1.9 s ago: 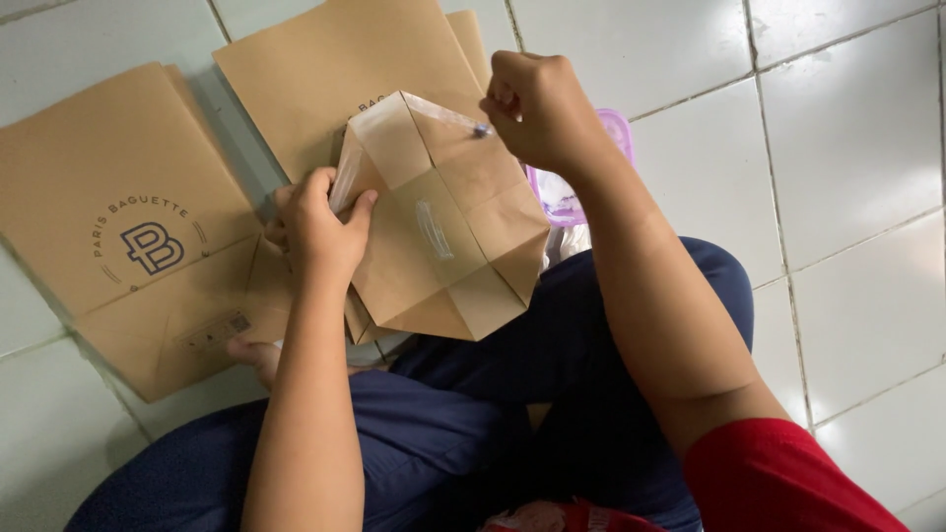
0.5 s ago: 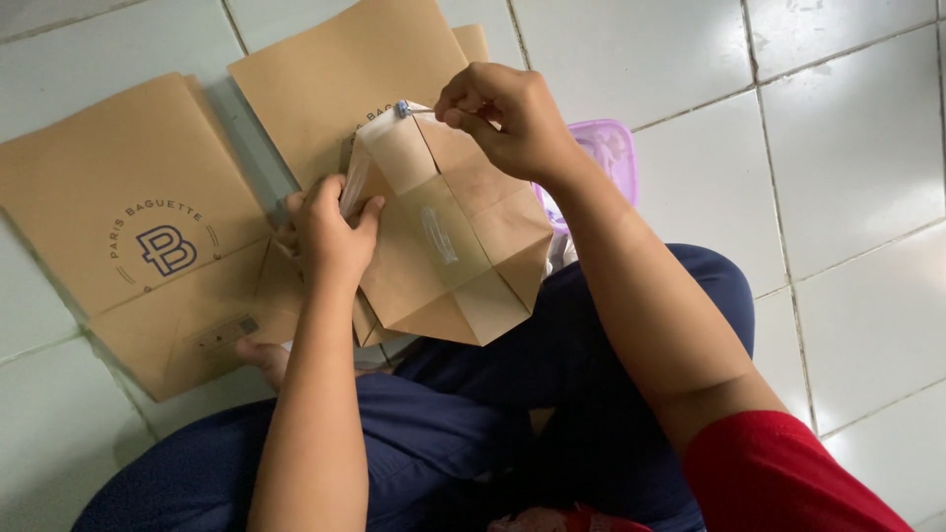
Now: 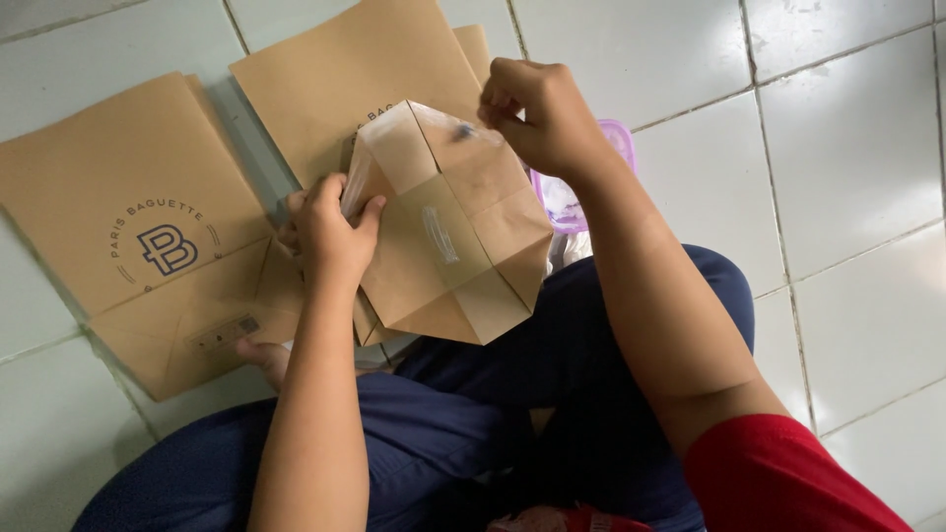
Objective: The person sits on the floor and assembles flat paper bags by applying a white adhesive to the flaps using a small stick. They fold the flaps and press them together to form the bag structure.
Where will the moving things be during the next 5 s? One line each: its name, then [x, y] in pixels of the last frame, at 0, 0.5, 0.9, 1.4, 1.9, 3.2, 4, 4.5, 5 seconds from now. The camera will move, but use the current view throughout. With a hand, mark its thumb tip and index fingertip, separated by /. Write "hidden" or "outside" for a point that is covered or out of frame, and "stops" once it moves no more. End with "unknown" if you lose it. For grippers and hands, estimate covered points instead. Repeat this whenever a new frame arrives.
brown Paris Baguette paper bag: [411, 158] [409, 156] [406, 151] [411, 147] [411, 154] [420, 130] [411, 133] [407, 141] [413, 156]
thin glue stick with blue tip: [483, 123] [492, 122] [578, 106] [609, 159] [627, 117] stops
crumpled white tissue: [573, 245] [573, 245] [573, 245] [573, 245] [573, 245] [561, 233] [495, 152] [323, 175] [398, 235]
left hand: [380, 202]/[354, 192] [382, 201]/[356, 192] [383, 194]/[353, 177] [383, 201]/[354, 206] [370, 194]/[352, 190] [409, 194]/[405, 192] [325, 190]/[303, 181] [309, 206]/[311, 197] [332, 205]/[328, 195]
right hand: [491, 113]/[492, 111] [507, 112]/[500, 115] [583, 88]/[605, 91] [630, 149]/[627, 135] [547, 167]/[495, 129] [582, 217]/[572, 204] [504, 198]/[498, 179] [341, 197]/[343, 194] [406, 254]/[425, 255]

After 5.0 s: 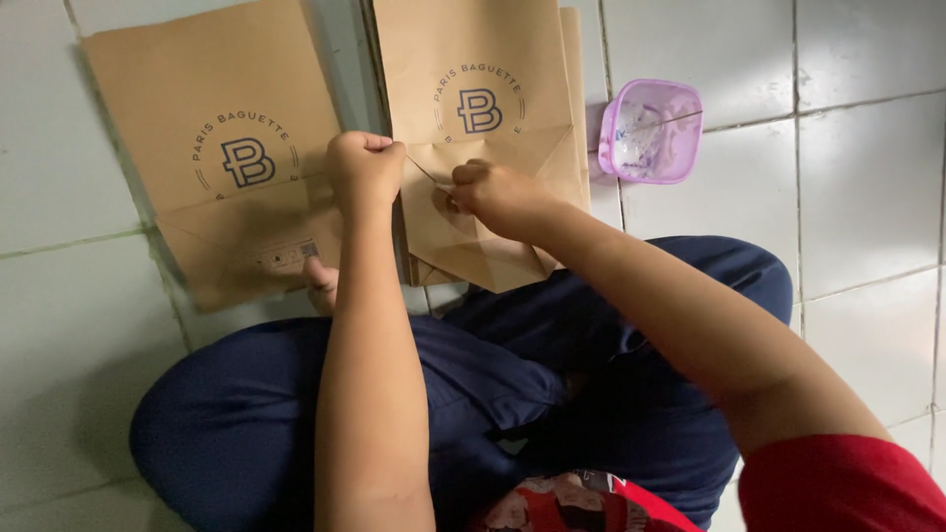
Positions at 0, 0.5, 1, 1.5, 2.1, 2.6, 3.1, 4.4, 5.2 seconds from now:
brown Paris Baguette paper bag: [479, 115] [481, 107] [489, 98] [494, 103] [493, 104] [492, 102] [495, 106] [495, 56] [480, 52]
crumpled white tissue: [446, 191] [422, 139] [541, 103] [540, 165] [528, 166] [561, 114] [544, 167] [639, 208] [639, 208]
left hand: [393, 150]/[389, 142] [398, 152]/[393, 144] [433, 132]/[398, 125] [439, 136]/[402, 134] [440, 137]/[401, 135] [441, 132]/[401, 131] [439, 133]/[397, 132] [479, 234]/[436, 180] [523, 278]/[499, 242]
right hand: [455, 206]/[473, 210] [433, 168]/[436, 163] [541, 129]/[542, 132] [548, 180]/[541, 185] [535, 188]/[536, 187] [556, 131]/[555, 131] [557, 187]/[555, 177] [562, 225]/[545, 213] [670, 109]/[674, 101]

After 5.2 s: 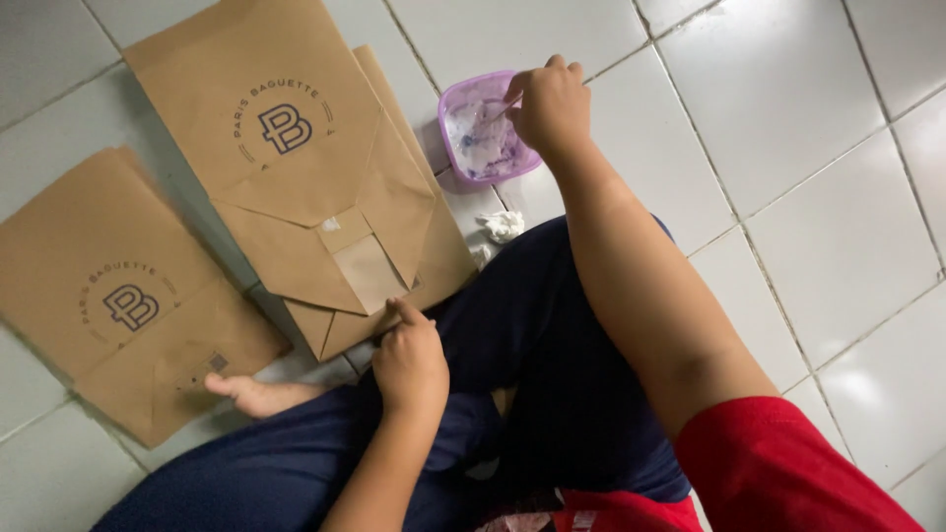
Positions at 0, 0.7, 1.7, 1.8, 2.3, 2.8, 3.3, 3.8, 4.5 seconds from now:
brown Paris Baguette paper bag: [291, 142] [295, 142] [297, 143] [296, 144] [300, 139] [333, 147] stops
thin glue stick with blue tip: [500, 114] [487, 111] [489, 102] [493, 101] [298, 295] [320, 308] stops
left hand: [427, 322]/[389, 300] [435, 320]/[393, 296] [416, 333]/[395, 295] [419, 327]/[396, 296] [438, 312]/[414, 284] [455, 313]/[437, 287] [445, 318]/[449, 310] [450, 318]/[462, 315] [454, 317]/[466, 314]
right hand: [507, 110]/[507, 100] [488, 101]/[494, 98] [508, 49]/[519, 72] [514, 47]/[525, 76] [297, 293]/[316, 274] [330, 317]/[338, 292] [331, 320]/[339, 296] [329, 322]/[347, 299] [326, 321]/[347, 299]

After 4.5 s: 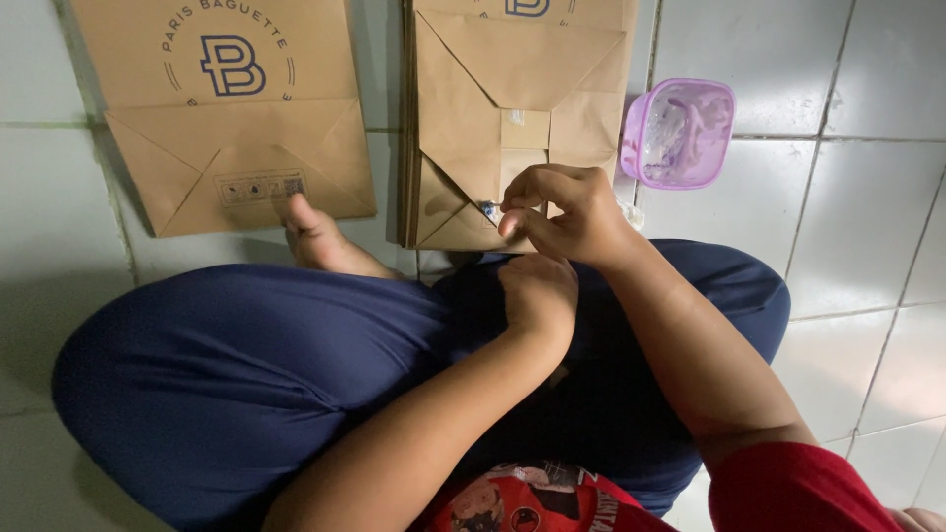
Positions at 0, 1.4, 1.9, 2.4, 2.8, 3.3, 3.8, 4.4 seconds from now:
thin glue stick with blue tip: [506, 205] [473, 182] [485, 201] [470, 179] [487, 209] [486, 205] [483, 202] [454, 170]
left hand: [533, 278]/[543, 280] [534, 280]/[540, 271] [531, 280]/[531, 262] [532, 279]/[531, 257] [533, 279]/[531, 259] [531, 281]/[527, 243] [529, 280]/[525, 256] [529, 280]/[528, 260]
right hand: [492, 222]/[517, 212] [468, 215]/[503, 204] [462, 201]/[485, 181] [460, 193]/[479, 177] [466, 203]/[493, 192] [461, 197]/[484, 192] [470, 185]/[490, 188] [461, 182]/[477, 183]

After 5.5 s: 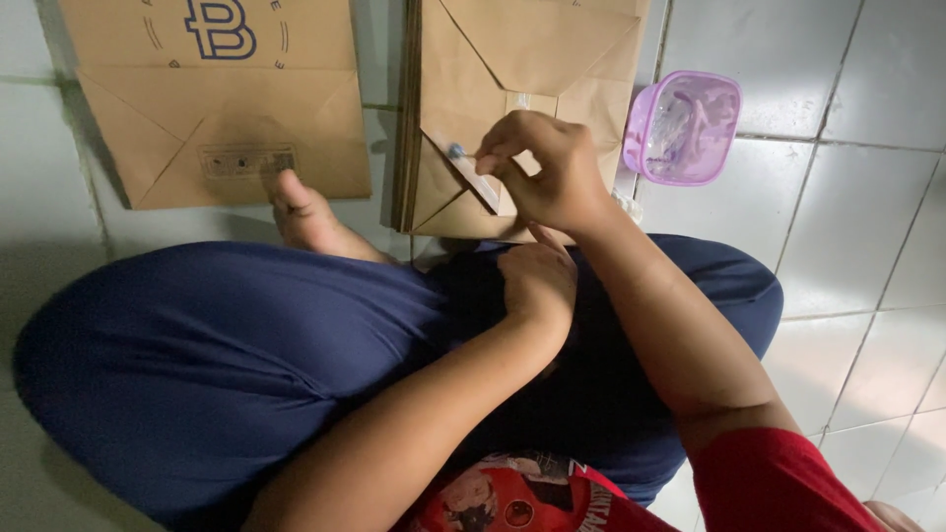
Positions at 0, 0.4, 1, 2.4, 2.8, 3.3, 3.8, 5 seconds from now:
brown Paris Baguette paper bag: [532, 35] [533, 41] [535, 39] [535, 39] [535, 41] [536, 37] [537, 35] outside
thin glue stick with blue tip: [476, 155] [478, 166] [490, 170] [494, 171] [487, 169] [483, 163] [461, 139] [711, 104]
left hand: [535, 269]/[534, 239] [537, 269]/[535, 248] [533, 267]/[528, 234] [532, 260]/[530, 232] [543, 264]/[532, 243] [531, 268]/[531, 233] [538, 264]/[539, 249] [533, 253]/[531, 196]
right hand: [468, 161]/[483, 151] [468, 165]/[491, 158] [484, 160]/[502, 165] [492, 161]/[502, 157] [486, 166]/[497, 163] [481, 155]/[491, 152] [471, 154]/[474, 147] [771, 73]/[785, 98]

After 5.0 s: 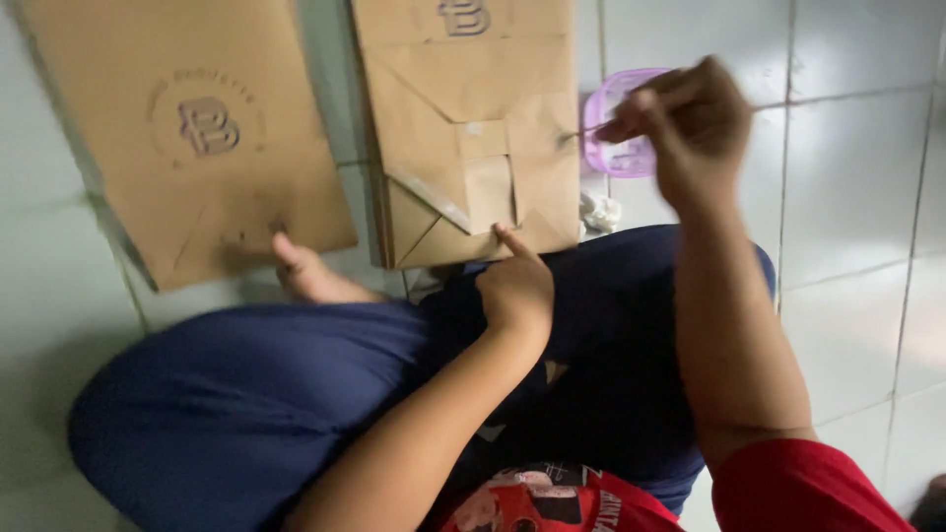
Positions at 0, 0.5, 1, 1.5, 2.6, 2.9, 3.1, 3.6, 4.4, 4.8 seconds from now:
brown Paris Baguette paper bag: [467, 44] [501, 6] [519, 14] [520, 20] [504, 25] [502, 29] [501, 29] [498, 32] stops
thin glue stick with blue tip: [596, 130] [677, 98] [680, 105] [678, 116] [541, 183] [525, 176] [520, 177] [524, 198] [548, 191] [548, 190]
left hand: [506, 281]/[495, 229] [532, 258]/[509, 215] [541, 263]/[516, 219] [545, 278]/[512, 242] [486, 206]/[486, 211] [486, 206]/[483, 209] [485, 208]/[482, 209] [484, 212]/[483, 213] stops
right hand: [634, 96]/[658, 112] [692, 85]/[708, 89] [678, 82]/[705, 95] [726, 63]/[736, 86] [529, 147]/[554, 149] [522, 150]/[548, 154] [517, 155]/[544, 157] [505, 165]/[537, 172] [524, 145]/[556, 147] [524, 154]/[558, 154]

